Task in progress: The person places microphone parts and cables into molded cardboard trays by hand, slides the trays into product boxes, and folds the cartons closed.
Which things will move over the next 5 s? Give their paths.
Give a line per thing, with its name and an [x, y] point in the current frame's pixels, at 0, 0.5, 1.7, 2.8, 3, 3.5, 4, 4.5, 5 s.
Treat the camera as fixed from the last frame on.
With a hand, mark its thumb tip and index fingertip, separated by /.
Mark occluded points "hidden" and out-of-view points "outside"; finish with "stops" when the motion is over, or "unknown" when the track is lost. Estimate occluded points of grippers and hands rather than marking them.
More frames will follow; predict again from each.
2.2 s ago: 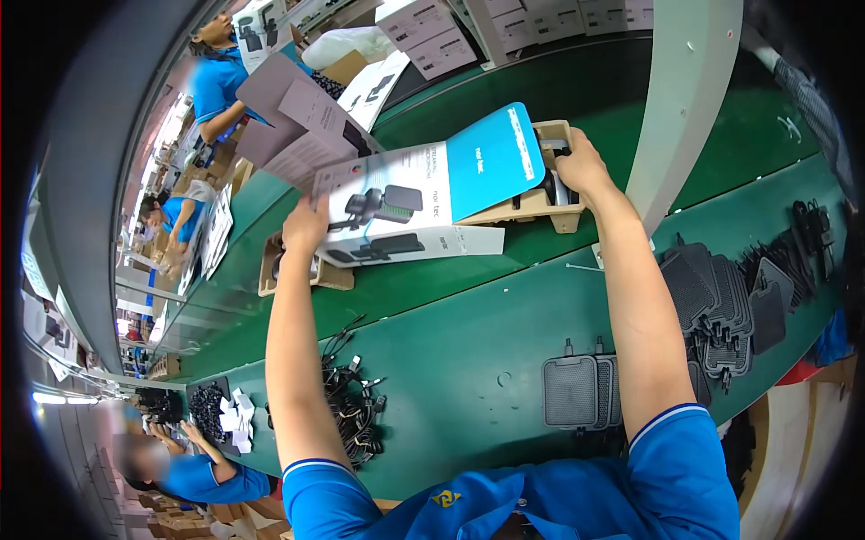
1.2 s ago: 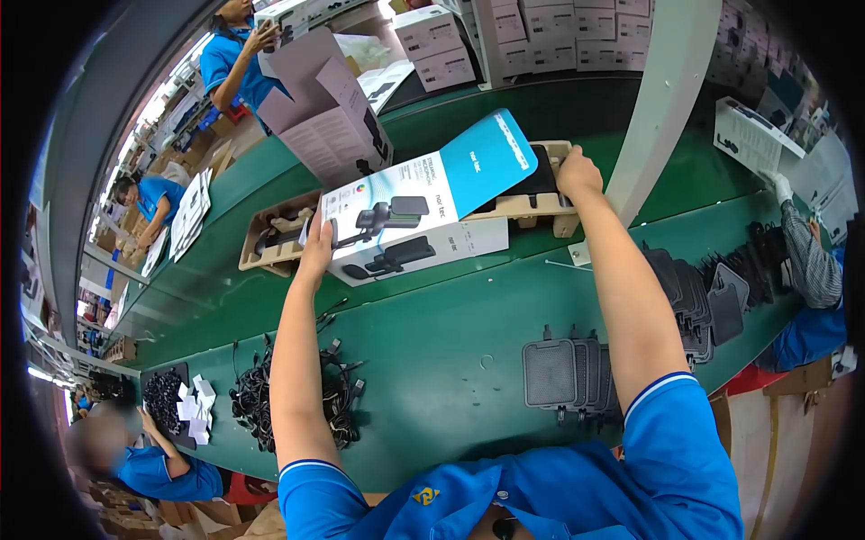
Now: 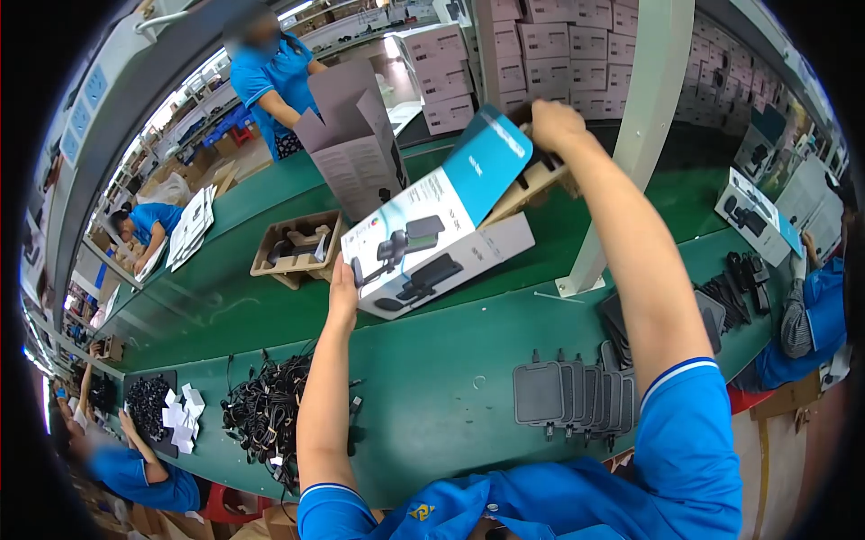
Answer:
white microphone box with blue flap: [423, 243] [422, 250] [361, 245] [352, 237] [373, 238] [380, 232] [413, 199] [449, 205] [449, 205]
molded cardboard tray with microphone: [534, 169] [538, 215] [534, 202] [560, 195] stops
molded cardboard tray with microphone: [297, 248] [297, 248] [297, 248] [297, 248] [297, 248] [297, 248] [297, 248] [305, 227] [343, 265]
left hand: [344, 263]/[346, 253] [347, 255]/[346, 245] [394, 235]/[389, 219] [271, 249]/[288, 237] [269, 248]/[294, 232] [392, 307]/[347, 283] [440, 282]/[400, 256] [315, 250]/[318, 234] [361, 270]/[358, 265]
right hand: [528, 132]/[538, 121] [555, 173]/[559, 173] [538, 234]/[529, 211] [464, 243]/[466, 209] [497, 243]/[496, 213] [520, 218]/[515, 201] [529, 210]/[522, 195] [535, 215]/[521, 193] [607, 329]/[604, 309]

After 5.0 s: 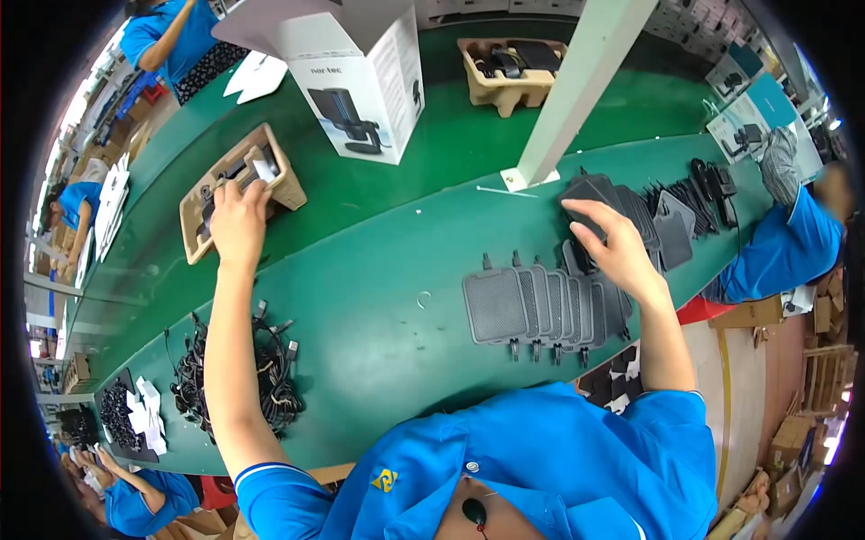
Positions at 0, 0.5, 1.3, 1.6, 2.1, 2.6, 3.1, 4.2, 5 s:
molded cardboard tray with microphone: [241, 192] [270, 197] stops
black mesh pop filter: [495, 305] [480, 313] [425, 277] [366, 209] [319, 127] [321, 143] [409, 111] stops
coiled black cable: hidden hidden hidden hidden hidden hidden [218, 333] [300, 260] [346, 301]
left hand: [265, 193]/[260, 187] [359, 243]/[336, 209] [386, 293]/[376, 299] [344, 282]/[340, 283] [312, 278]/[306, 277] [320, 278]/[314, 276] [326, 266]/[329, 258] [259, 312]/[281, 269] [304, 355]/[320, 359]
right hand: [574, 228]/[569, 203] [498, 317]/[489, 274] [437, 282]/[429, 234] [349, 230]/[353, 203] [280, 119]/[275, 109] [250, 185]/[250, 171] [203, 367]/[202, 354] [263, 293]/[279, 285] [334, 355]/[305, 336]

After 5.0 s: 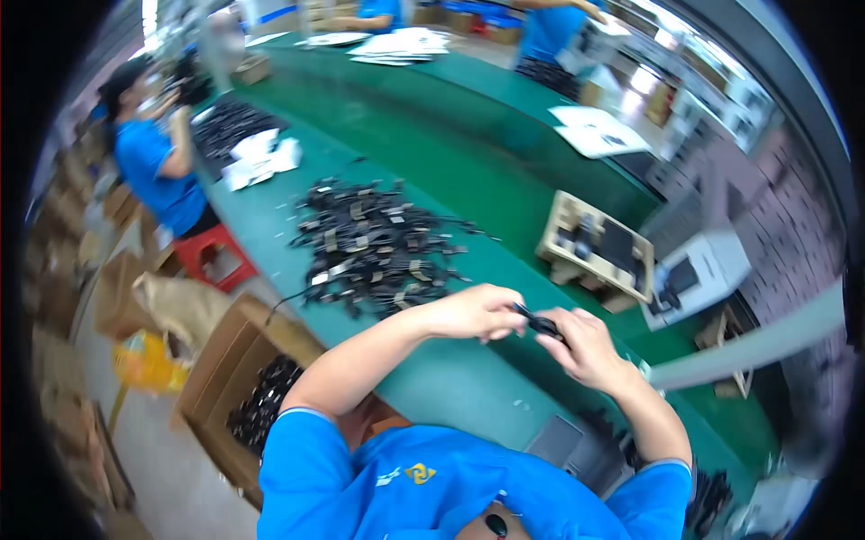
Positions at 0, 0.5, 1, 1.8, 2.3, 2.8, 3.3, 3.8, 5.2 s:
white microphone box with blue flap: [679, 219] [679, 219] [679, 219] [679, 219] [679, 219] [679, 219] [708, 236] [584, 145] [575, 205]
molded cardboard tray with microphone: [597, 250] [602, 249] [595, 243] [610, 255] [622, 263] [635, 271] [649, 275] [659, 285] [634, 265]
coiled black cable: [538, 324] [608, 218] [574, 239] [583, 239] [597, 246] [610, 254] stops
left hand: [525, 321]/[519, 332] [563, 241]/[552, 225] [572, 252]/[561, 229] [581, 263]/[570, 236] [584, 272]/[576, 242] [596, 287]/[605, 266] [595, 305]/[624, 271] [576, 121]/[562, 79] [603, 212]/[588, 200]
right hand: [540, 342]/[541, 315] [614, 227]/[623, 230] [593, 238]/[596, 237] [580, 222]/[582, 237] [594, 235]/[604, 228] [675, 235]/[680, 222] [705, 205]/[720, 204] [570, 187]/[563, 163] [657, 304]/[668, 305]

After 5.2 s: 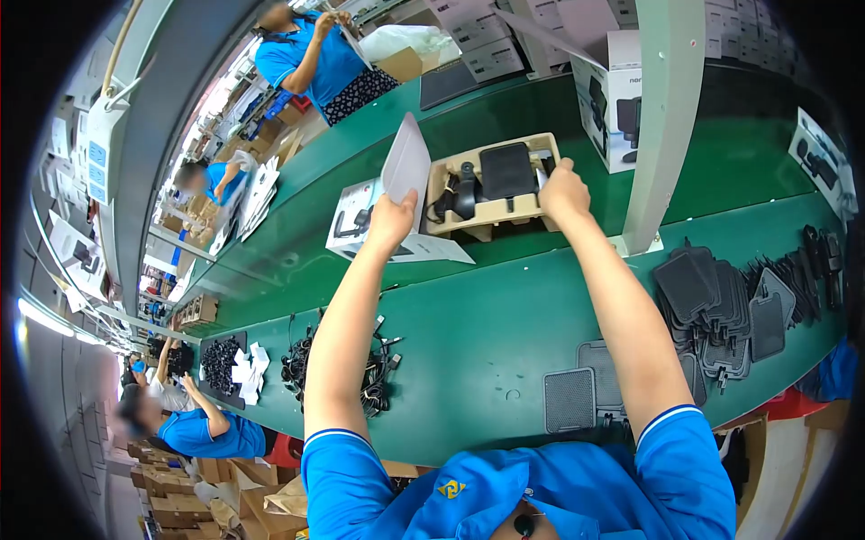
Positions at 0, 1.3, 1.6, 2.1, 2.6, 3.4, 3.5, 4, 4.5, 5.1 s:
white microphone box with blue flap: [378, 223] [407, 221] [411, 223] [414, 224] [407, 226] [399, 215] [397, 218] [386, 220] [394, 223] [402, 226]
molded cardboard tray with microphone: [491, 185] [513, 200] [522, 194] [527, 195] [535, 186] [514, 188] [511, 188] [498, 193] [502, 198] [516, 201]
left hand: [411, 191]/[401, 193] [354, 206]/[339, 205] [356, 211]/[340, 210] [362, 209]/[344, 211] [521, 231]/[498, 168] [394, 193]/[399, 180] [390, 196]/[398, 182] [409, 194]/[413, 175] [345, 214]/[342, 227] [348, 220]/[348, 228]
right hand: [549, 186]/[564, 172] [549, 184]/[562, 166] [558, 177]/[565, 158] [557, 183]/[570, 164] [558, 189]/[561, 168] [567, 190]/[581, 180] [564, 190]/[577, 181] [546, 204]/[561, 194] [539, 197]/[548, 191] [549, 209]/[550, 193]

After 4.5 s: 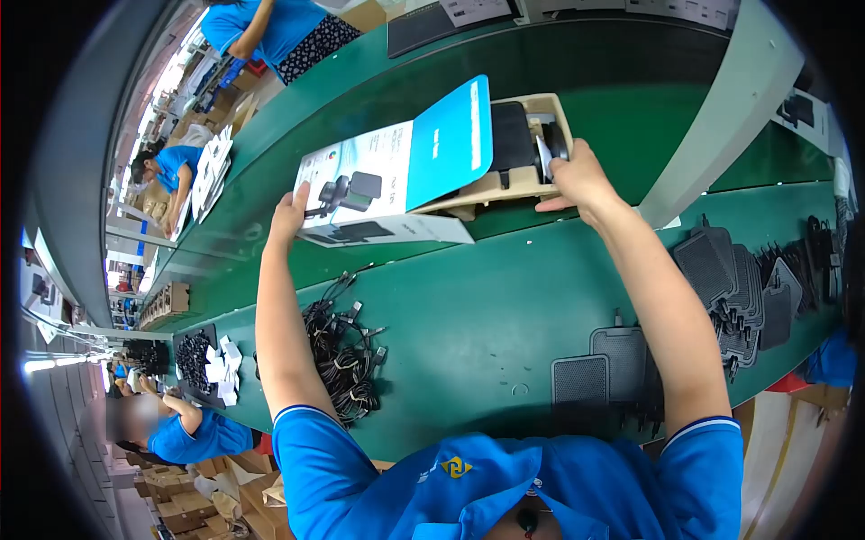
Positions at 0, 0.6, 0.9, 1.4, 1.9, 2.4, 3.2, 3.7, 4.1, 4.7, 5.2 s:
white microphone box with blue flap: [365, 189] [375, 194] [381, 195] [353, 195] [357, 191] [347, 189] [366, 186] [360, 198] [357, 196] [300, 190] [403, 142]
molded cardboard tray with microphone: [503, 159] [529, 161] [532, 162] [518, 164] [494, 161] [485, 159] [510, 161] [534, 156] [533, 144] [540, 129] [545, 132]
left hand: [305, 185]/[303, 200] [310, 193]/[311, 200] [313, 189]/[311, 196] [435, 195]/[399, 138] [354, 161]/[364, 145] [357, 155]/[373, 139] [293, 190]/[304, 200] [361, 197]/[320, 168] [423, 167]/[406, 119] [193, 216]/[197, 211] [267, 195]/[266, 182]
right hand: [553, 161]/[559, 152] [567, 176]/[562, 155] [564, 179]/[563, 149] [559, 181]/[564, 151] [564, 180]/[561, 148] [545, 181]/[553, 146] [542, 171]/[540, 156] [549, 171]/[549, 145] [573, 161]/[570, 135] [606, 126]/[618, 103] [537, 176]/[516, 140]

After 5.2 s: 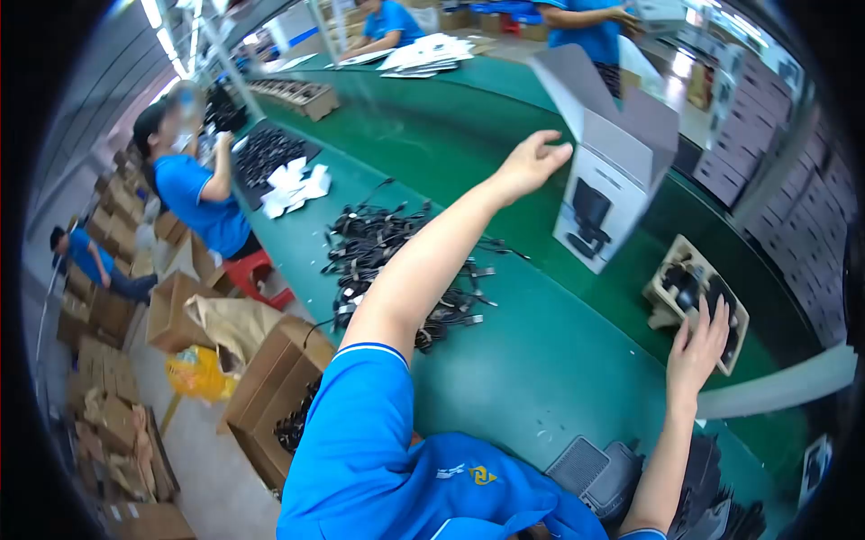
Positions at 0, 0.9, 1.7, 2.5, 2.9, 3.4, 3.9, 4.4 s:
molded cardboard tray with microphone: [696, 302] [709, 316] [709, 316] [720, 326] [724, 327] [725, 326] [728, 333] [732, 336]
left hand: [563, 150]/[552, 136] [378, 207]/[378, 203] [702, 515]/[734, 510] [686, 320]/[703, 291] [687, 318]/[706, 299] [692, 329]/[712, 305] [696, 336]/[714, 309] [698, 339]/[715, 311]
right hand: [693, 325]/[706, 299] [682, 353]/[693, 315] [707, 386]/[724, 360] [722, 317]/[734, 313] [719, 334]/[733, 326] [702, 341]/[729, 322] [725, 331]/[732, 312] [708, 405]/[711, 373]

